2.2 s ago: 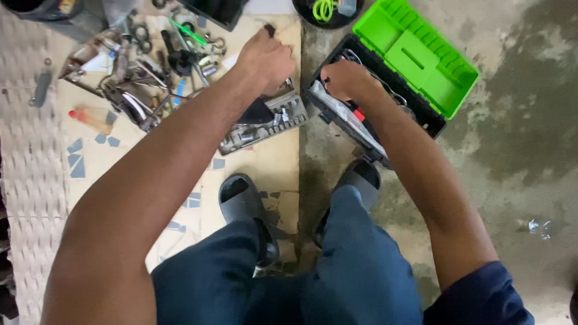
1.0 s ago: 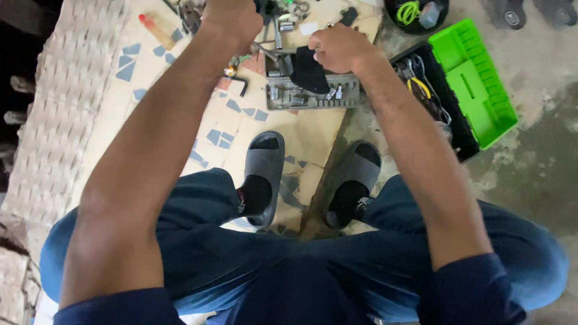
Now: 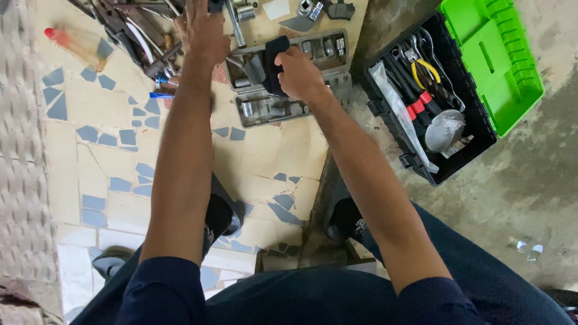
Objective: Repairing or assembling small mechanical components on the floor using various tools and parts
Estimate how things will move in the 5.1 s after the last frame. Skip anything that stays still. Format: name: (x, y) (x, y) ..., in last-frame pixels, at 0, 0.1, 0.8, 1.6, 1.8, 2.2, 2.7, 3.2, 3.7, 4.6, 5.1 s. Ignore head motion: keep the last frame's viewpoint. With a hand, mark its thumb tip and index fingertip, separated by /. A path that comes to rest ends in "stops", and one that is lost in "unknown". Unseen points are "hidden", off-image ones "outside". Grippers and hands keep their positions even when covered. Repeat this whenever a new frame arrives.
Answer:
black cloth: (275, 61) (273, 61) (279, 85) (269, 77) (268, 76) (270, 70) (280, 68) stops
left hand: (230, 39)/(223, 31) (231, 44)/(224, 19) (271, 59)/(281, 55) (251, 55)/(236, 34) (247, 58)/(238, 34) (260, 75)/(261, 53) (203, 72)/(187, 47) (190, 65)/(169, 39) (190, 49)/(165, 36) (192, 48)/(168, 36) (178, 47)/(165, 30)
right hand: (279, 73)/(276, 63) (278, 71)/(275, 62) (274, 55)/(268, 38) (267, 57)/(266, 33) (264, 57)/(264, 40) (251, 47)/(250, 57) (235, 58)/(235, 53) (236, 60)/(236, 45) (228, 67)/(225, 52) (230, 64)/(223, 62) (233, 78)/(218, 55)

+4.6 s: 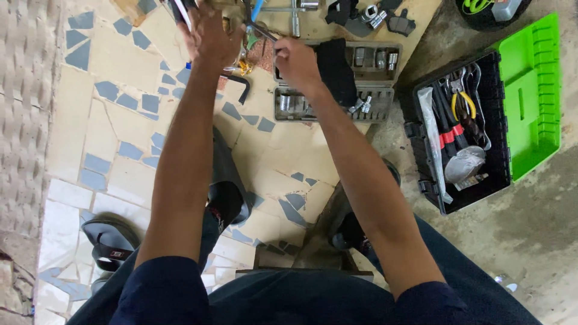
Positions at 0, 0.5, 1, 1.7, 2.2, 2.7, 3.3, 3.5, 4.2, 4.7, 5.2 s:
black cloth: (337, 70) (337, 70) (337, 70) (337, 70) (319, 72) (328, 73) (351, 57) (336, 72) (332, 69) stops
flat rusty metal file: hidden hidden hidden hidden (188, 11) (252, 9) (301, 37) (295, 74) (300, 70) (274, 55) (204, 76)
left hand: (244, 26)/(220, 7) (226, 21)/outside (218, 27)/outside (200, 17)/(210, 5) (193, 21)/(186, 4) (238, 25)/(223, 15) (300, 67)/(289, 40) (305, 93)/(303, 84) (289, 93)/(292, 67) (276, 62)/(283, 51) (216, 78)/(219, 84)
right hand: (281, 53)/(273, 50) (280, 68)/(271, 41) (280, 69)/(274, 43) (280, 67)/(276, 45) (319, 61)/(321, 51) (337, 70)/(336, 66) (368, 47)/(366, 37) (351, 67)/(360, 55) (306, 69)/(309, 47) (287, 68)/(286, 53) (271, 84)/(269, 67)

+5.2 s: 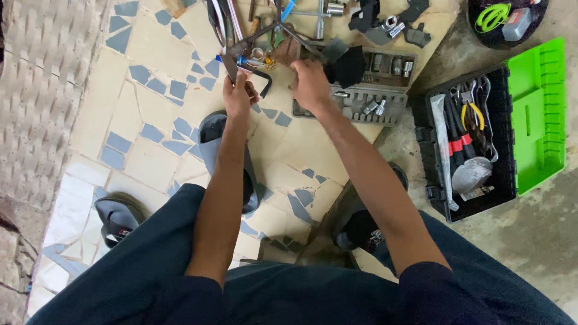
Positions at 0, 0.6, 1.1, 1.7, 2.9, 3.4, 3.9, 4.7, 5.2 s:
flat rusty metal file: (231, 69) (242, 65) (248, 63) (259, 63) (270, 59) (284, 46) (329, 44) (344, 81) (321, 86)
green-handled scissors: (278, 39) (278, 39) (278, 39) (278, 39) hidden (352, 31) (377, 36) (418, 78) (398, 96)
Y-shaped socket wrench: (278, 23) (278, 23) (278, 30) (278, 33) (286, 36) stops
left hand: (242, 71)/(244, 77) (254, 74)/(254, 78) (259, 74)/(260, 75) (269, 76)/(270, 76) (279, 71)/(282, 70) (301, 53)/(295, 50) (353, 61)/(337, 67) (368, 105)/(350, 108) (309, 98)/(319, 106)
right hand: (292, 81)/(292, 66) (299, 72)/(295, 48) (295, 69)/(296, 60) (298, 59)/(289, 34) (307, 42)/(314, 17) (359, 30)/(357, 28) (386, 42)/(379, 33) (409, 78)/(406, 81) (373, 103)/(368, 101)

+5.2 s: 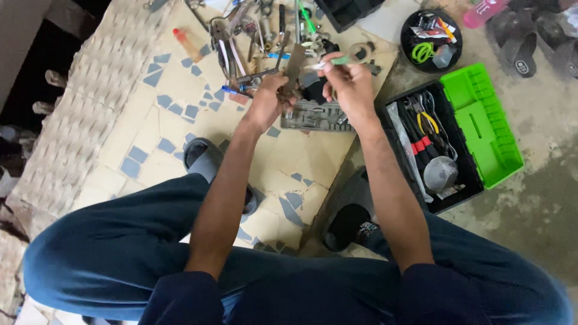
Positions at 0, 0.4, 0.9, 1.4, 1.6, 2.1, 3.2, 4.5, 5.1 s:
flat rusty metal file: (294, 69) (289, 74) (285, 71) (278, 63) (280, 66) (282, 66) (279, 77) (286, 87) (280, 81)
green-handled scissors: (340, 60) (321, 65) (307, 77) (303, 81) (304, 82) (304, 82) (318, 74) (309, 76) (301, 86)
left hand: (286, 78)/(294, 84) (282, 91)/(290, 80) (277, 84)/(285, 72) (268, 80)/(276, 64) (269, 81)/(276, 66) (272, 80)/(279, 67) (282, 89)/(285, 81) (283, 84)/(294, 87) (275, 81)/(285, 79)
right hand: (325, 67)/(321, 65) (311, 70)/(313, 80) (298, 86)/(298, 85) (295, 91)/(295, 85) (296, 88)/(296, 87) (300, 91)/(297, 85) (311, 81)/(311, 79) (304, 85)/(306, 89) (295, 98)/(298, 103)

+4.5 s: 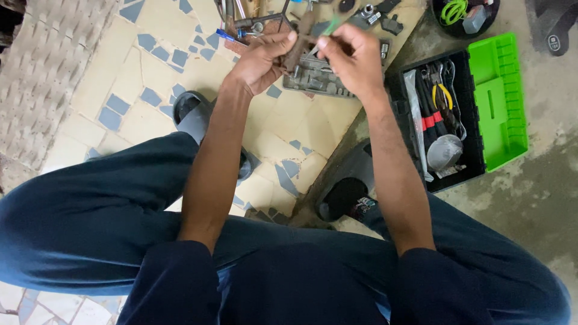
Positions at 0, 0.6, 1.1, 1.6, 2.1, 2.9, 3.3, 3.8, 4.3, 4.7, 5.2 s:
flat rusty metal file: (299, 42) (292, 33) (302, 42) (300, 43) (303, 35) (311, 36) (299, 36) (302, 39) (300, 38) (314, 41) (329, 42)
green-handled scissors: (329, 31) (317, 43) (330, 36) (335, 31) (312, 53) (321, 50) (318, 56) (321, 53) (318, 58) (324, 55) (346, 62)
left hand: (296, 37)/(307, 42) (286, 33)/(298, 31) (298, 38)/(306, 36) (299, 42)/(304, 38) (301, 33)/(310, 21) (311, 31)/(319, 23) (314, 36)/(316, 26) (314, 37)/(319, 33) (312, 35)/(311, 37) (317, 34)/(306, 53) (330, 34)/(338, 31)
right hand: (322, 42)/(322, 47) (308, 58)/(311, 64) (321, 46)/(324, 55) (327, 43)/(329, 48) (322, 49)/(320, 36) (330, 53)/(327, 39) (329, 52)/(326, 43) (330, 50)/(329, 40) (326, 54)/(325, 46) (332, 49)/(330, 42) (354, 57)/(352, 49)

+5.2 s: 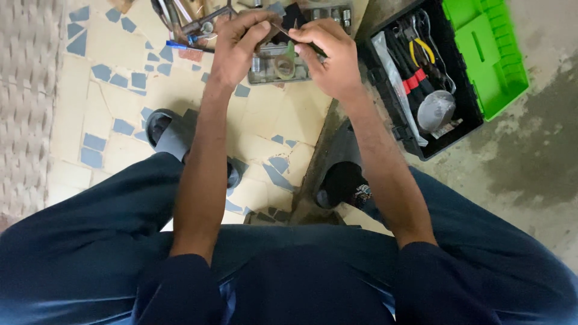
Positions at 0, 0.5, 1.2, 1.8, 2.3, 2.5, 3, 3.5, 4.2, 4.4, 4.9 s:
flat rusty metal file: (268, 32) (287, 32) (307, 37) (315, 30) (304, 31) (294, 29) (291, 33) (286, 27) (289, 33) (293, 34) (309, 27)
green-handled scissors: (290, 51) (309, 51) (329, 37) (317, 46) (307, 47) (307, 47) (293, 50) (296, 44) (294, 48) (295, 47) (310, 45)
left hand: (266, 23)/(275, 17) (303, 22)/(300, 35) (312, 11)/(325, 1) (312, 23)/(324, 34) (311, 24)/(285, 52) (281, 9)/(307, 7) (294, 22)/(306, 27) (273, 12)/(306, 15) (288, 17)/(310, 21) (293, 16)/(308, 21) (311, 14)/(304, 38)
right hand: (298, 43)/(292, 35) (319, 44)/(314, 35) (337, 38)/(335, 25) (325, 46)/(321, 37) (317, 50)/(314, 35) (316, 49)/(313, 33) (304, 48)/(301, 37) (307, 42)/(302, 28) (307, 42)/(301, 32) (307, 45)/(301, 34) (323, 45)/(319, 33)

